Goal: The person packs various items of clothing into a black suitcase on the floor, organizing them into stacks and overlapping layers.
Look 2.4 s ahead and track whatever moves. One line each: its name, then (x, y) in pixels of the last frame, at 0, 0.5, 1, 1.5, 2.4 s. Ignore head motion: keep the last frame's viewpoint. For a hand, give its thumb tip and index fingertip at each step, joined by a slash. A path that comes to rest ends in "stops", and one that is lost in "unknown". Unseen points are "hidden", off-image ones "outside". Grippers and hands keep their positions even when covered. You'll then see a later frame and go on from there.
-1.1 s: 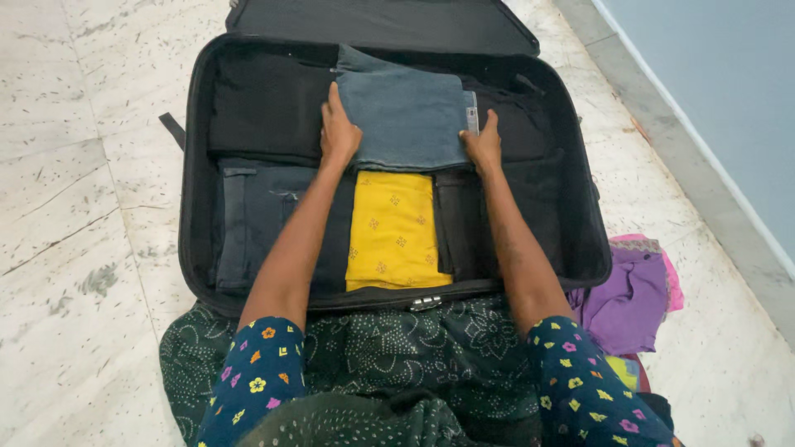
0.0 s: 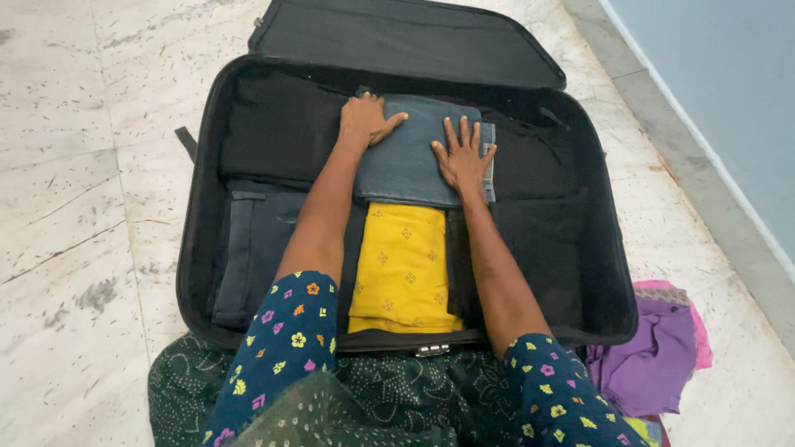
left hand: (406, 118)/(378, 104) (402, 129)/(370, 92) (416, 166)/(390, 118) (411, 176)/(388, 133) (415, 298)/(418, 267)
right hand: (432, 143)/(448, 120) (431, 145)/(447, 122) (429, 148)/(445, 124) (432, 200)/(441, 172) outside

